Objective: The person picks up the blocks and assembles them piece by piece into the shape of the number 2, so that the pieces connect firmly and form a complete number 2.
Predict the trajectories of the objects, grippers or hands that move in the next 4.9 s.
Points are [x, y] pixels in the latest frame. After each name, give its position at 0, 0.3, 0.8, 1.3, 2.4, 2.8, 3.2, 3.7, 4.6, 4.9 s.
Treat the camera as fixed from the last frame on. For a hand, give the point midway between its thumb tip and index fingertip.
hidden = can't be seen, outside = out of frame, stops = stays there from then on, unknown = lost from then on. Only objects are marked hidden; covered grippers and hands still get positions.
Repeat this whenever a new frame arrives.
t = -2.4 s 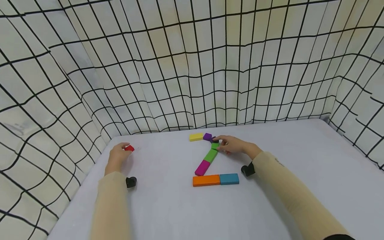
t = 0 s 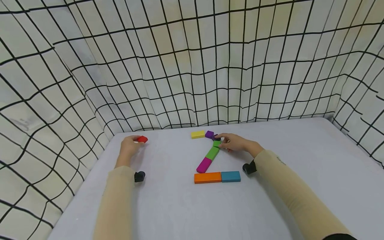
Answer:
small red block: [142, 139] [146, 138] [154, 136] [161, 136] [173, 136] [178, 135] [182, 137] [185, 138] stops
left hand: [135, 140] [138, 139] [146, 137] [153, 137] [165, 136] [170, 136] [174, 137] [177, 138] stops

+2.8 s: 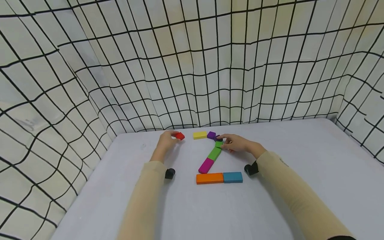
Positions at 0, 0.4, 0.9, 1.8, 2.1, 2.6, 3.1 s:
small red block: [180, 136] [184, 138] [187, 138] stops
left hand: [172, 137] [176, 138] [178, 139] stops

